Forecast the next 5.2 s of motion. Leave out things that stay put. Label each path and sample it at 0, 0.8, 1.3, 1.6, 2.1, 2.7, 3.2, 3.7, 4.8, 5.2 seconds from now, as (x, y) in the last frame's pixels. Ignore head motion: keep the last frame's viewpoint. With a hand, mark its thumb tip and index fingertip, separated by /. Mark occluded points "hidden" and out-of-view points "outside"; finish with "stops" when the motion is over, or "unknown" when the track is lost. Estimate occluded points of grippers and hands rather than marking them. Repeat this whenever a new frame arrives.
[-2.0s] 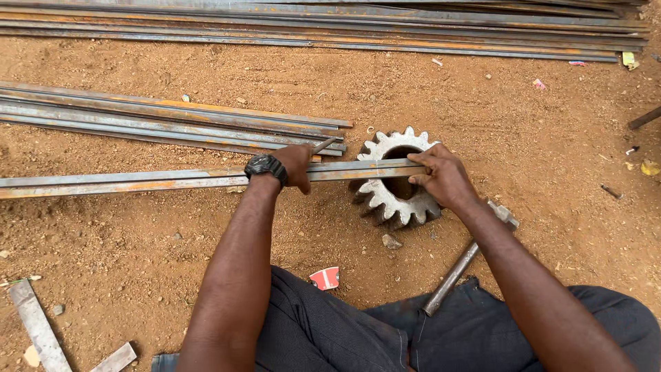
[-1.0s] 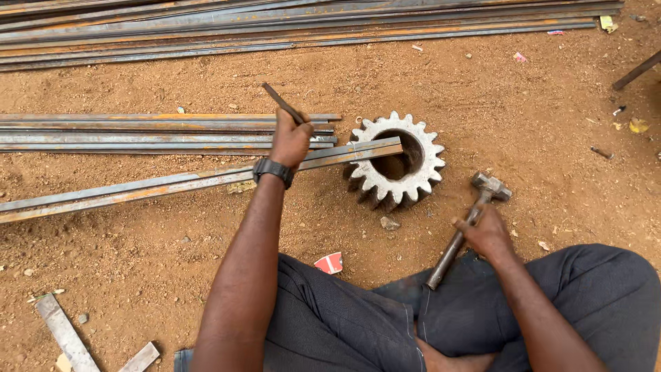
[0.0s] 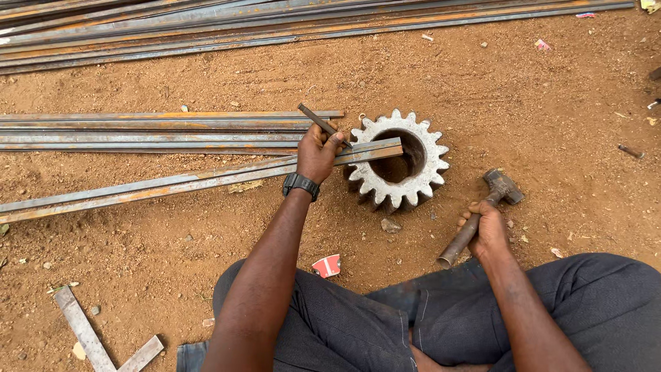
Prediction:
metal-handled hammer: (476, 219) (478, 226) (553, 211) (359, 201) (425, 260) (426, 255) (421, 257) (414, 266) (496, 241) (305, 220)
dark steel chisel: (323, 124) (338, 127) (351, 129) (344, 128) (326, 123) (331, 123) (331, 125) (339, 126) (318, 106) outside
pair of long rusty steel bars: (201, 180) (201, 180) (201, 180) (201, 180) (201, 180) (201, 180) (201, 180) (201, 180) (201, 180) (26, 264)
left hand: (340, 136)/(336, 129) (348, 139)/(342, 134) (346, 138)/(345, 133) (340, 138)/(342, 131) (344, 135)/(339, 133) (346, 141)/(344, 133) (346, 142)/(343, 137) (349, 144)/(345, 138) (325, 115)/(327, 109) outside
right hand: (471, 207)/(474, 205) (472, 208)/(477, 200) (492, 178)/outside (401, 179)/(397, 115) (432, 246)/(444, 196) (426, 240)/(441, 192) (424, 241)/(439, 194) (420, 241)/(437, 197) (495, 197)/(508, 165) (350, 159)/(354, 132)

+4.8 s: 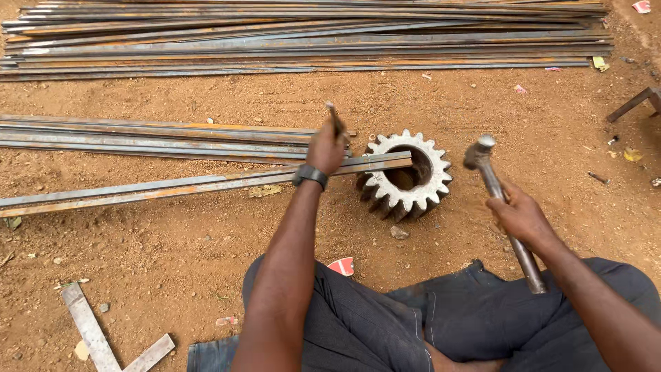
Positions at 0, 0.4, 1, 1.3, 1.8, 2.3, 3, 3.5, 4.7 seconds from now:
metal-handled hammer: (504, 209) (486, 214) stops
dark steel chisel: (337, 122) outside (146, 219) (142, 215) (157, 181) (173, 181) (170, 176) (263, 107) (351, 138)
pair of long rusty steel bars: (201, 184) (47, 251) (135, 198) (126, 197) (150, 163) (152, 166) (183, 103) stops
left hand: (342, 130)/(344, 126) (23, 215)/(17, 229) (156, 194)/(167, 205) (160, 192)/(163, 208) (173, 162)/(171, 176) (191, 161)/(197, 171) (191, 151)/(198, 156) (281, 109)/(277, 121) (363, 139)/(345, 152)
right hand: (490, 205)/(499, 178) (361, 170)/(365, 148) (390, 180)/(379, 154) (385, 187)/(377, 164) (387, 185)/(382, 161) (394, 176)/(390, 154) (358, 120)/(361, 111) (438, 145)/(442, 130) (387, 65)/(394, 57)

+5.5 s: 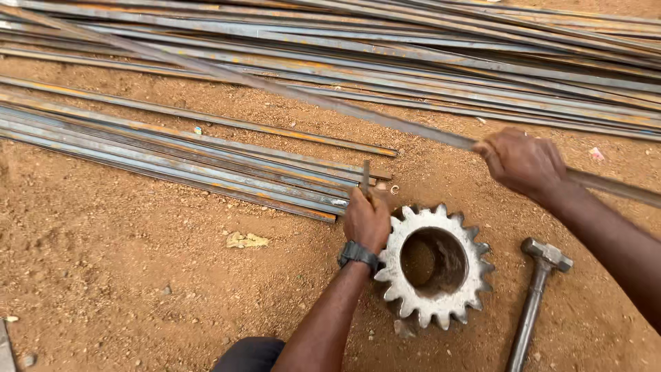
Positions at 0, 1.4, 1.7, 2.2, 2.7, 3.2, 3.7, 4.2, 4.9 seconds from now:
dark steel chisel: (366, 179) hidden (207, 277) (256, 243) (273, 244) (282, 246) (281, 251) (282, 248) (315, 257)
pair of long gray steel bars: (413, 128) (487, 245) (462, 258) (441, 261) (440, 262) (438, 262) (435, 264) stops
left hand: (375, 186)/(366, 196) (248, 234)/(263, 221) (213, 257)/(217, 248) (286, 291)/(251, 255) (288, 293)/(261, 262) (285, 291)/(271, 269) (287, 293)/(266, 268) (286, 290)/(269, 270) (320, 298)/(302, 274)
right hand: (478, 147)/(491, 159) (501, 268)/(506, 245) (501, 261)/(502, 251) (490, 262)/(491, 249) (479, 269)/(482, 255) (477, 267)/(487, 256) (476, 267)/(487, 257) (476, 266)/(490, 259) (494, 252)/(494, 257)

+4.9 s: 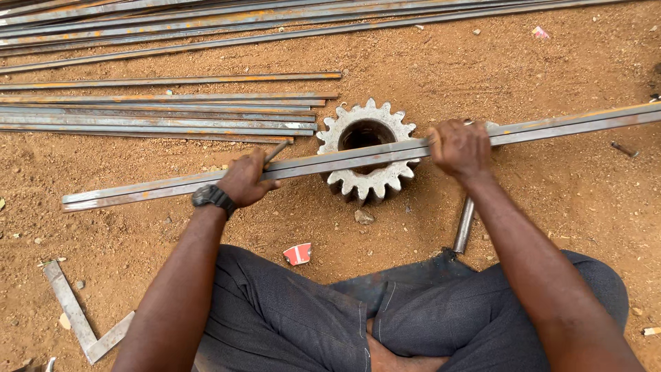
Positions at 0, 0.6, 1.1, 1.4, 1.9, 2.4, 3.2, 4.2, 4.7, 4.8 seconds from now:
metal-handled hammer: (468, 212) (468, 212) (468, 212) (468, 212) (468, 212) (468, 212) (478, 202) (413, 224) stops
dark steel chisel: (274, 153) (222, 155) (248, 149) (304, 135) (263, 136) (313, 136) (251, 125) (309, 115) stops
pair of long gray steel bars: (382, 153) (434, 141) (524, 127) (517, 131) (452, 136) (473, 127) (468, 129) stops
left hand: (282, 185)/(266, 169) (230, 201)/(214, 181) (264, 191)/(244, 176) (320, 179)/(296, 161) (270, 178)/(252, 158) (322, 163)/(301, 149) (275, 138)/(269, 132) (324, 128)/(319, 120) stops
right hand: (432, 130)/(441, 140) (519, 106)/(524, 114) (554, 104)/(552, 112) (450, 139)/(464, 131) (465, 122)/(468, 127) (529, 107)/(543, 98) (476, 184)/(472, 187) (405, 238)/(412, 242) stops

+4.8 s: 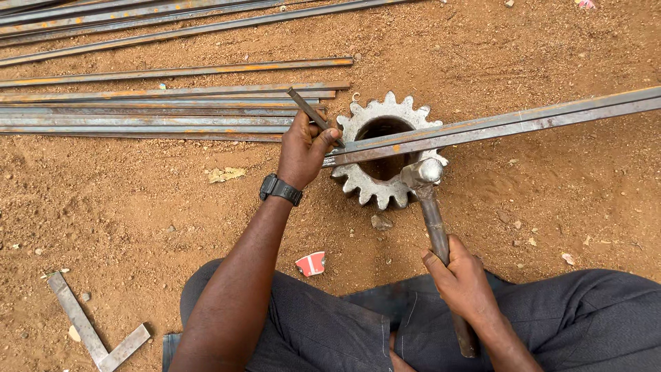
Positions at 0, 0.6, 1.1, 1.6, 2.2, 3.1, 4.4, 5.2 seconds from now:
metal-handled hammer: (440, 246) (438, 248) (434, 246) (472, 230) (432, 249) (436, 251) (489, 271) (438, 239)
dark steel chisel: (314, 115) (312, 116) (327, 121) (339, 124) (316, 113) (317, 120) (343, 134) (276, 96)
left hand: (334, 130)/(326, 116) (333, 132)/(325, 119) (340, 138)/(329, 128) (344, 138)/(333, 130) (333, 128)/(324, 118) (337, 140)/(329, 126) (345, 148)/(336, 141) (298, 111)/(294, 103)
right hand: (426, 252)/(434, 255) (424, 254)/(433, 259) (420, 249)/(429, 259) (471, 263)/(463, 244) (430, 235)/(437, 254) (429, 245)/(434, 262) (478, 289)/(465, 277) (434, 230)/(439, 248)

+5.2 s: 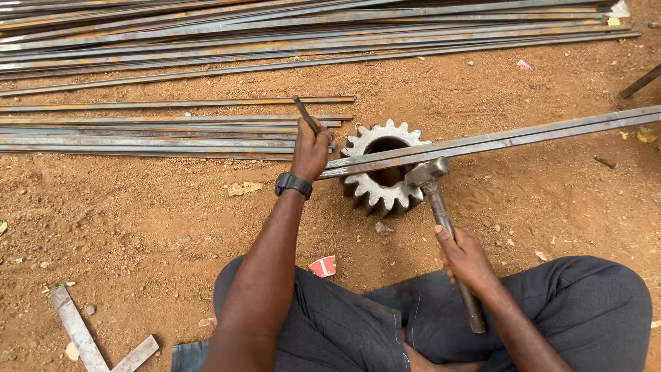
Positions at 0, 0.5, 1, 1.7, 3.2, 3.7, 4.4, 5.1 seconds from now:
metal-handled hammer: (447, 232) (442, 231) (452, 237) (482, 230) (486, 224) (575, 161) (498, 228) (489, 231)
dark steel chisel: (309, 120) (380, 148) (345, 140) (316, 130) (410, 117) (425, 135) (408, 121) (414, 122)
pair of long gray steel bars: (491, 141) (529, 134) (541, 127) (482, 144) stops
left hand: (326, 132)/(322, 126) (371, 169)/(364, 157) (351, 170)/(337, 152) (332, 160)/(330, 141) (424, 134)/(417, 126) (423, 144)/(418, 137) (421, 139)/(414, 130) (426, 141)/(419, 132)
right hand: (440, 231)/(443, 248) (436, 228)/(436, 246) (451, 225)/(444, 243) (478, 218)/(471, 233) (479, 225)/(472, 238) (562, 190)/(550, 201) (496, 222)/(486, 240) (488, 223)/(480, 241)

